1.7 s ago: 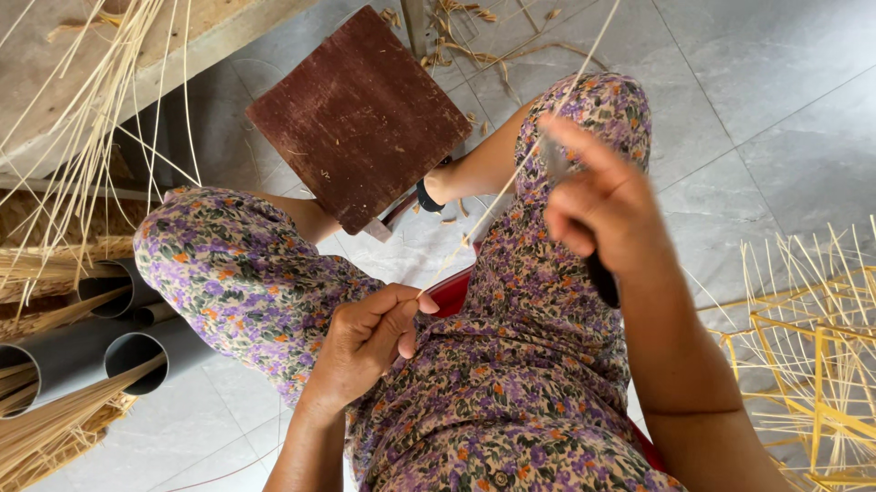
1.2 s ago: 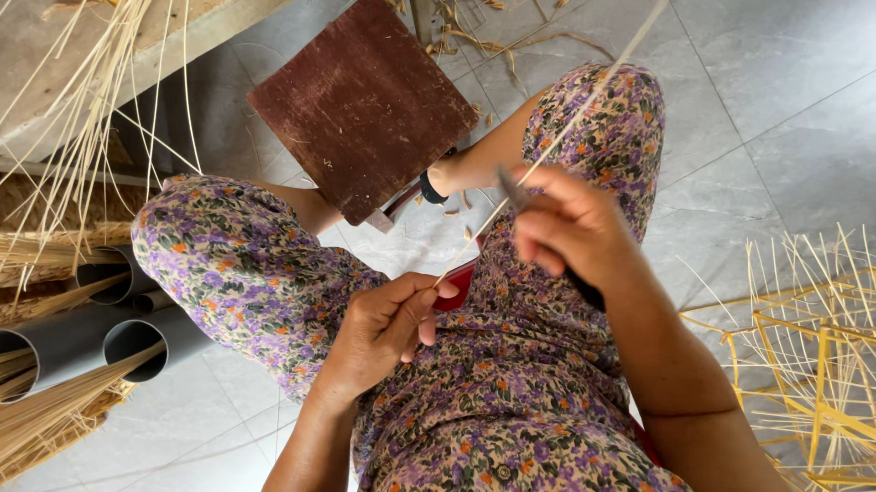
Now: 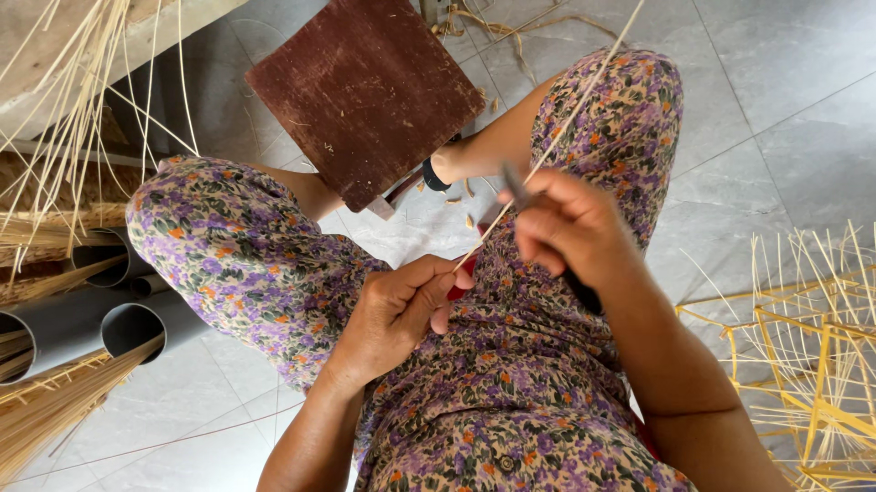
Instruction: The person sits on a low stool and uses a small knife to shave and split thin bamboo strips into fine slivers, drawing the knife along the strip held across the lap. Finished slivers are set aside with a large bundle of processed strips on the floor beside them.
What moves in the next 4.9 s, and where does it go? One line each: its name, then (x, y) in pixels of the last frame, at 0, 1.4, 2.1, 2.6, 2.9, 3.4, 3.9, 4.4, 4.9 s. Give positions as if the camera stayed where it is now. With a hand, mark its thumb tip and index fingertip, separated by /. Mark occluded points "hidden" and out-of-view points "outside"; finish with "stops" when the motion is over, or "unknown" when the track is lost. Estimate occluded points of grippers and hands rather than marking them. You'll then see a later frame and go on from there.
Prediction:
small black-handled knife: (549, 239) (544, 258) (566, 218) (592, 198) (620, 183) (665, 165) (665, 164) (821, 118) (807, 145)
thin bamboo strip: (556, 142) (558, 128) (564, 136) (569, 143) (581, 141) (581, 144) (587, 143) (611, 164) (437, 127)
left hand: (449, 276)/(466, 283) (449, 266)/(465, 268) (442, 272)/(458, 275) (428, 284)/(445, 284) (411, 300)/(428, 298) (370, 322)/(387, 315) (377, 316)/(394, 309) (349, 329)/(369, 319) (302, 313)/(324, 303)
right hand: (528, 213)/(513, 199) (529, 222)/(511, 178) (542, 193)/(529, 171) (572, 165)/(562, 145) (606, 140)/(594, 122) (670, 111)/(663, 62) (670, 109)/(678, 60) outside (873, 62)/(854, 59)

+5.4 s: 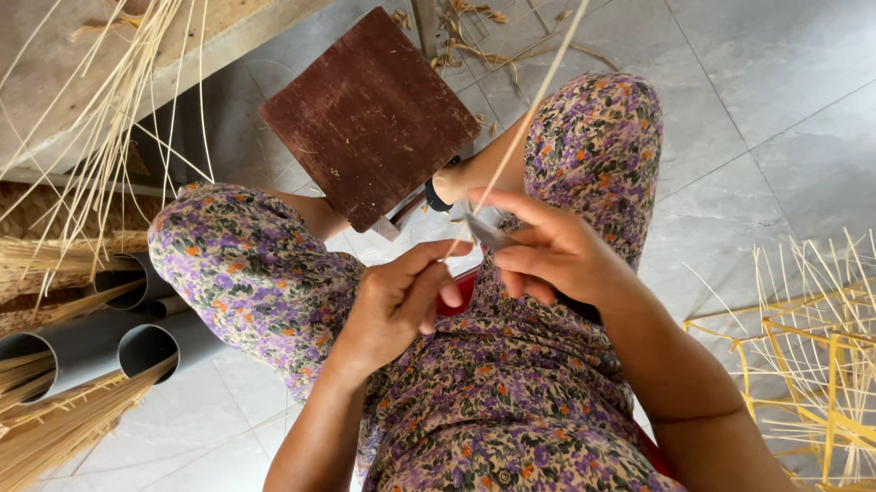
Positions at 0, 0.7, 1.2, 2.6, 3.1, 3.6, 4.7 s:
small black-handled knife: (531, 267) (525, 242) (491, 273) (509, 258) (507, 267) (503, 262) (521, 252)
thin bamboo strip: (521, 133) (512, 158) (515, 148) (506, 153) (548, 126) (519, 140) (520, 151)
left hand: (436, 270)/(457, 251) (400, 297)/(416, 290) (407, 286)/(421, 277) (412, 286)/(425, 279) (425, 283)/(439, 273) (416, 280)/(429, 271) (403, 296)/(414, 286)
right hand: (511, 247)/(488, 198) (496, 220)/(484, 197) (465, 255)/(449, 230) (486, 229)/(472, 215) (490, 234)/(471, 207) (474, 237)/(460, 217) (502, 215)/(487, 195)

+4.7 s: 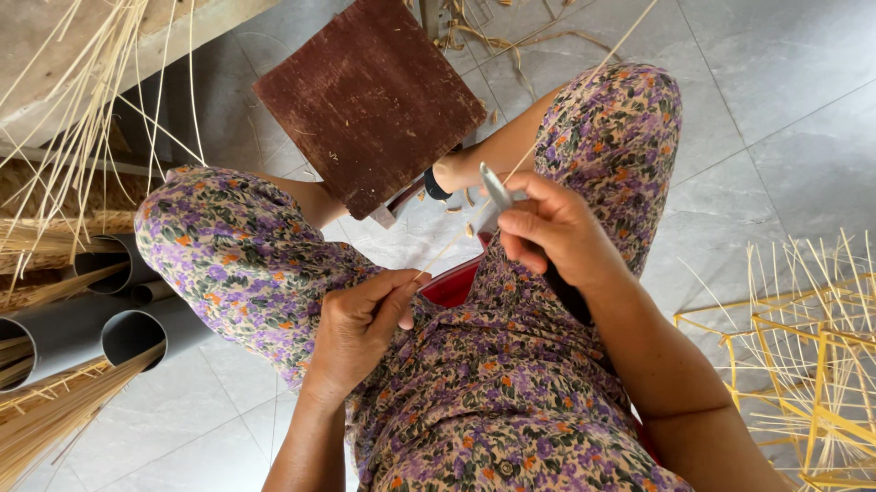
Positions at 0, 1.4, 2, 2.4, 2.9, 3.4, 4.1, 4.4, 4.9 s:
small black-handled knife: (534, 246) (531, 244) (533, 236) (534, 234) (525, 241) (503, 264) (511, 268) (510, 266) (519, 260)
thin bamboo strip: (538, 141) (550, 133) (531, 141) (536, 132) (523, 139) (515, 134) (501, 134) (505, 128) (492, 136)
left hand: (411, 288)/(422, 279) (430, 264)/(439, 251) (424, 269)/(433, 258) (441, 257)/(459, 244) (429, 263)/(447, 260) (428, 261)/(444, 257) (428, 260)/(442, 251) (422, 261)/(434, 250) (422, 264)/(433, 252)
right hand: (516, 207)/(500, 185) (515, 204)/(496, 185) (507, 200)/(493, 183) (511, 200)/(493, 174) (497, 209)/(483, 189) (474, 233)/(457, 217) (485, 233)/(475, 184) (481, 230)/(472, 192) (491, 233)/(483, 188)

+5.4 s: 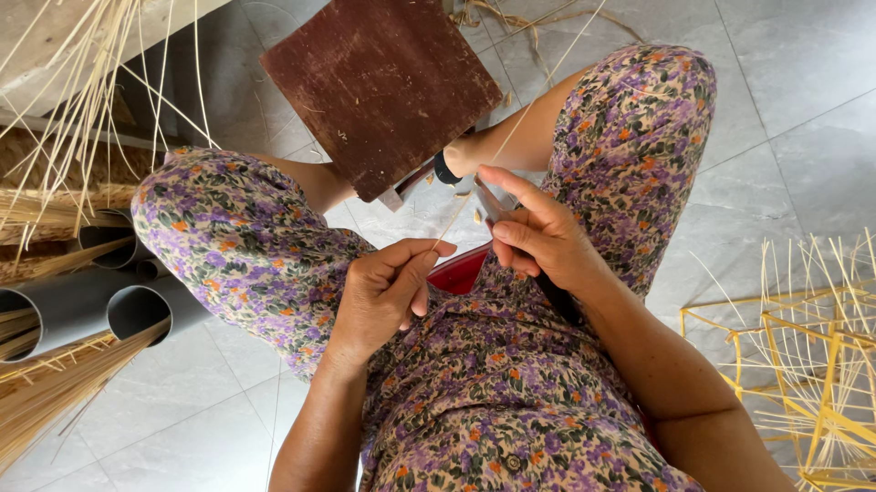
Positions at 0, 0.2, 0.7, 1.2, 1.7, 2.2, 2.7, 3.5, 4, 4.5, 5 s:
small black-handled knife: (524, 253) (538, 249) (513, 269) (631, 167) (589, 19) (481, 109) (520, 164) (482, 183) (477, 187) (474, 182) (480, 197)
thin bamboo strip: (517, 126) (524, 124) (530, 109) (540, 175) (478, 117) (443, 97) (416, 63) stops
left hand: (431, 254)/(450, 248) (427, 259)/(445, 254) (413, 275)/(431, 268) (313, 343)/(327, 332) (413, 124)/(422, 118) (401, 108)/(406, 103) (257, 171)/(260, 160) outside outside outside outside
right hand: (499, 228)/(484, 173) (520, 201)/(513, 147) (484, 232)/(464, 204) (662, 90)/(667, 67) outside (443, 41)/(446, 20) (489, 104)/(476, 100) (458, 150)/(449, 154) (451, 157)/(445, 163) stops

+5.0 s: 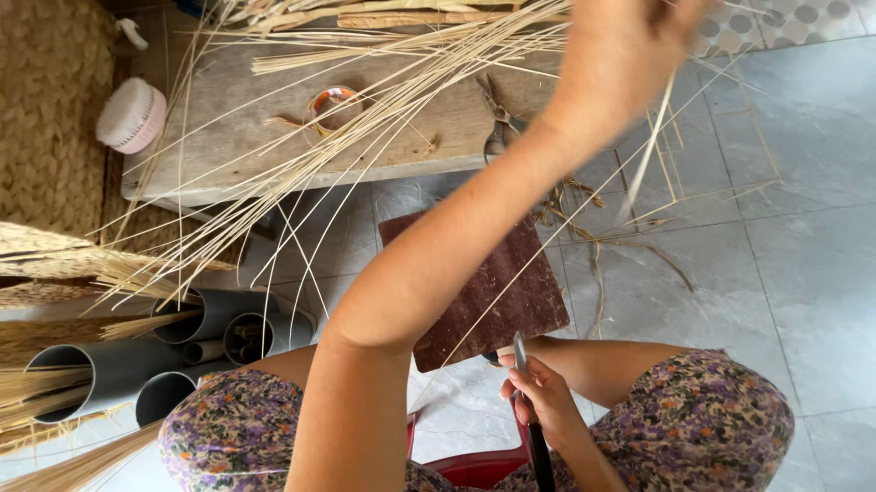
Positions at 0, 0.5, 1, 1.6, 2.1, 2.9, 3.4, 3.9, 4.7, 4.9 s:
small black-handled knife: (532, 417) (550, 422) (545, 446) (645, 436) outside outside outside outside outside outside
thin bamboo strip: (665, 102) (608, 173) (598, 274) (532, 355) (546, 373) (566, 385) (610, 416) (561, 411) (539, 423) (537, 439)
left hand: outside (539, 290)/(548, 283) (431, 431)/(438, 441) outside (487, 346)/(485, 338) (495, 343)/(495, 323) outside outside outside outside
right hand: (512, 373)/(502, 363) (549, 369)/(529, 355) (526, 414)/(508, 377) (649, 394)/(647, 358) (782, 445)/(785, 406) (827, 468)/(825, 429) outside outside/(672, 485) outside/(755, 466) outside/(624, 477)

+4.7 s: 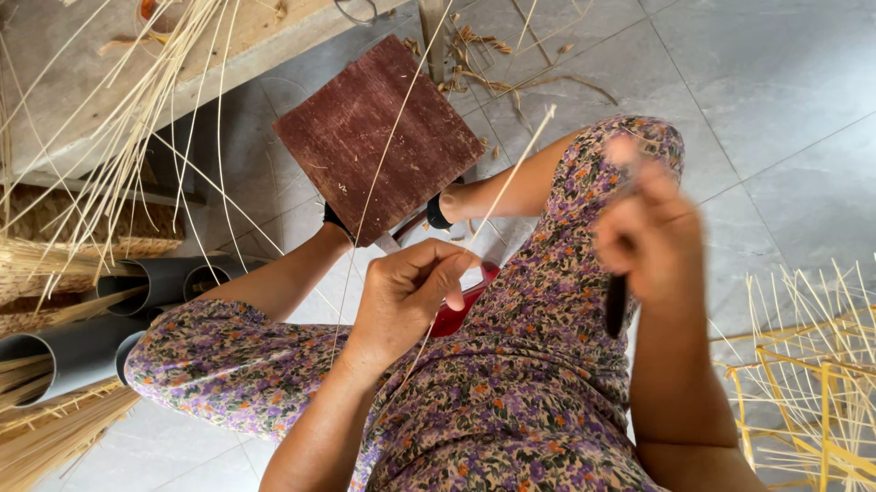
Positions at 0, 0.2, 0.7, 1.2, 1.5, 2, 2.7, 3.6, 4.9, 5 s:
small black-handled knife: (620, 253) (540, 272) (581, 246) (555, 263) (603, 227) (545, 258) (575, 224) (497, 281) (492, 274) (514, 249)
thin bamboo strip: (472, 239) (482, 257) (480, 274) (474, 269) (467, 273) (496, 230) (473, 268) (504, 179) (502, 164) (502, 168)
left hand: (466, 264)/(475, 268) (470, 277)/(480, 279) (460, 303)/(470, 307) (457, 297)/(465, 306) (446, 296)/(459, 304) (458, 294)/(456, 277) (434, 317)/(447, 329) (433, 295)/(449, 299) (427, 284)/(441, 290) (415, 291)/(430, 299)
right hand: (624, 201)/(619, 156) (520, 255)/(506, 207) (575, 206)/(559, 174) (537, 246)/(523, 194) (599, 188)/(581, 142) (533, 232)/(505, 194) (566, 188)/(550, 161) (472, 263)/(452, 235) (467, 254)/(450, 241) (492, 218)/(478, 206)

